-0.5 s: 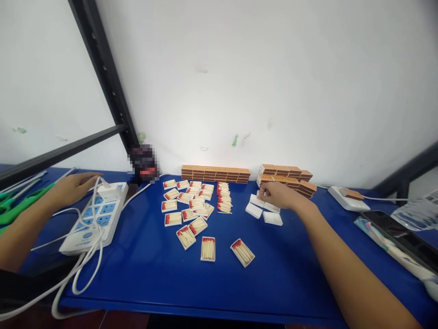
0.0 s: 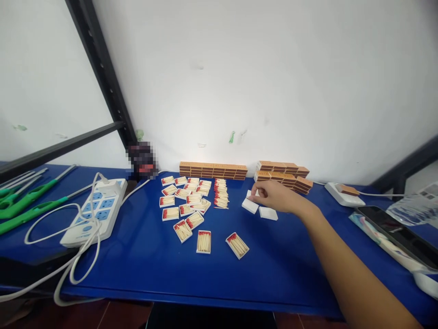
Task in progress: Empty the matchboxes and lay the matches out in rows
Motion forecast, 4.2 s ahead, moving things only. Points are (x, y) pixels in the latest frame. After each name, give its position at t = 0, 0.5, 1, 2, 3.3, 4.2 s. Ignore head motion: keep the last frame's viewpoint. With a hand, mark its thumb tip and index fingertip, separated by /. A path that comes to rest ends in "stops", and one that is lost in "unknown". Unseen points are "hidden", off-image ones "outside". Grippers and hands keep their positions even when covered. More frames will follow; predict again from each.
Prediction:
white matchbox tray: (237, 245) (237, 245) (237, 244) (237, 248) (220, 214) (222, 208)
right hand: (249, 197)/(253, 198) (248, 203)/(253, 207) (250, 199)/(252, 199) (223, 202)/(226, 203) (231, 219)/(229, 213) (229, 207)/(227, 203)

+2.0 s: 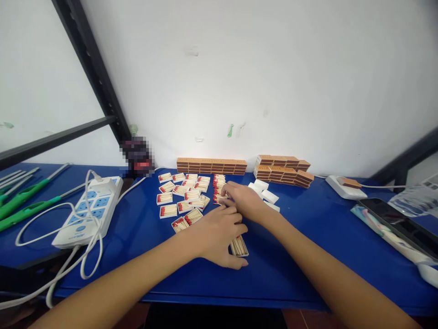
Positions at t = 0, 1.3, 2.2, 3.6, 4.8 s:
white matchbox tray: (238, 245) (219, 210) (222, 203) (242, 191) hidden
white matchbox tray: (201, 236) (201, 236) (201, 236) (201, 236) (224, 214)
left hand: (247, 270)/(245, 238) (220, 218)/(219, 207) (217, 202)/(220, 194) (209, 187)/(214, 179) (213, 206)/(225, 191)
right hand: (222, 198)/(225, 199) (231, 215)/(229, 209) (229, 203)/(227, 198) (229, 198)/(235, 197) (226, 220)/(224, 216)

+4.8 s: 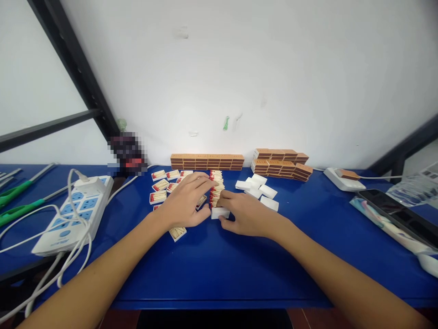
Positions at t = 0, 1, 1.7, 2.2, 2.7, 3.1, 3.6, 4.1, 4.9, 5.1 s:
white matchbox tray: (220, 213) (224, 196) (232, 185) (242, 186) (242, 186) (242, 186) (242, 186) (241, 186) (239, 186) (248, 187)
white matchbox tray: (269, 203) (269, 203) (269, 203) (269, 203) (269, 203) (269, 203) (269, 203) (269, 203) (272, 210) (273, 212)
right hand: (223, 218)/(220, 214) (225, 205)/(224, 198) (231, 191)/(233, 185) (247, 186)/(245, 182) (253, 178)/(256, 184) (269, 179)/(267, 174) (261, 175)/(260, 177) (244, 180)/(239, 174) (232, 190)/(232, 184) (244, 188)/(244, 188)

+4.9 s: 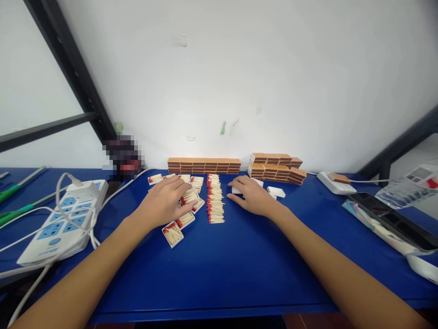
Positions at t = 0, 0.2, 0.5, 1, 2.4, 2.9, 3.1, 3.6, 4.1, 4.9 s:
white matchbox tray: hidden hidden hidden hidden (221, 189) (224, 178) stops
white matchbox tray: (269, 214) (270, 215) (278, 220) (281, 222) stops
left hand: (196, 201)/(192, 191) (195, 200)/(191, 192) (196, 202)/(192, 194) (200, 204)/(195, 198) (209, 205)/(203, 180) (202, 198)/(196, 181) (202, 198)/(197, 181) (201, 198)/(196, 183) (198, 196)/(195, 184) (195, 195)/(192, 190)
right hand: (230, 194)/(230, 187) (241, 192)/(241, 191) (254, 190)/(255, 190) (258, 193)/(261, 189) (224, 190)/(218, 188) (224, 179)/(224, 177) (227, 175)/(226, 173) (228, 176)/(225, 172) (226, 180)/(225, 175) (231, 181)/(227, 175)

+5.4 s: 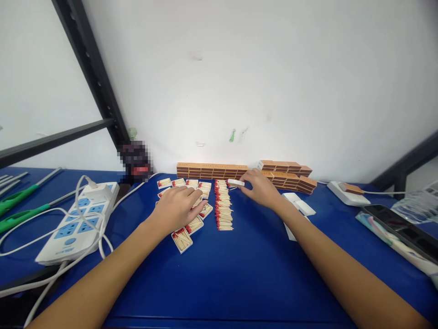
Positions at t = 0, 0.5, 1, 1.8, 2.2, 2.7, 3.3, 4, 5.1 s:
white matchbox tray: (236, 183) (272, 195) (273, 194) (273, 194) hidden hidden hidden hidden hidden
white matchbox tray: hidden hidden hidden (208, 207) (240, 188) (234, 186) (234, 186) (251, 183) (272, 196)
left hand: (205, 200)/(200, 198) (203, 202)/(198, 200) (204, 214)/(201, 205) (214, 210)/(213, 187) (211, 203)/(207, 187) (211, 202)/(207, 187) (207, 201)/(208, 188) (205, 202)/(202, 195) (209, 215)/(202, 205)
right hand: (241, 185)/(241, 185) (272, 195)/(279, 196) (227, 200)/(226, 203) (221, 206)/(211, 203) (242, 191)/(241, 190) (237, 185)/(237, 183) (236, 190)/(232, 182) (252, 187)/(249, 179) (233, 193)/(231, 197)

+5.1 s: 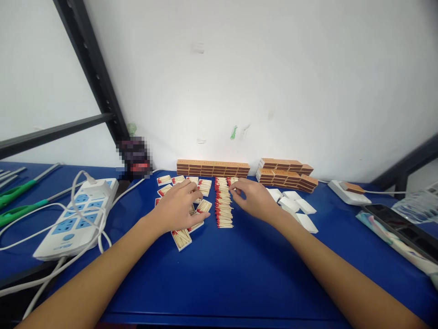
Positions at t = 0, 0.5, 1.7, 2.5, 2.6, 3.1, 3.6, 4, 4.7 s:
white matchbox tray: (203, 207) (204, 207) (212, 204) (238, 190) stops
left hand: (209, 212)/(201, 202) (209, 216)/(197, 209) (215, 205)/(208, 199) (208, 194)/(204, 188) (208, 194)/(204, 187) (204, 197)/(203, 182) (201, 201)/(193, 189) (199, 198)/(195, 190) (199, 202)/(194, 190)
right hand: (233, 191)/(231, 195) (230, 192)/(228, 198) (217, 204)/(210, 203) (238, 193)/(235, 189) (239, 191)/(235, 186) (240, 190)/(235, 182) (239, 191)/(235, 187) (242, 187)/(236, 181) (237, 193)/(234, 185)

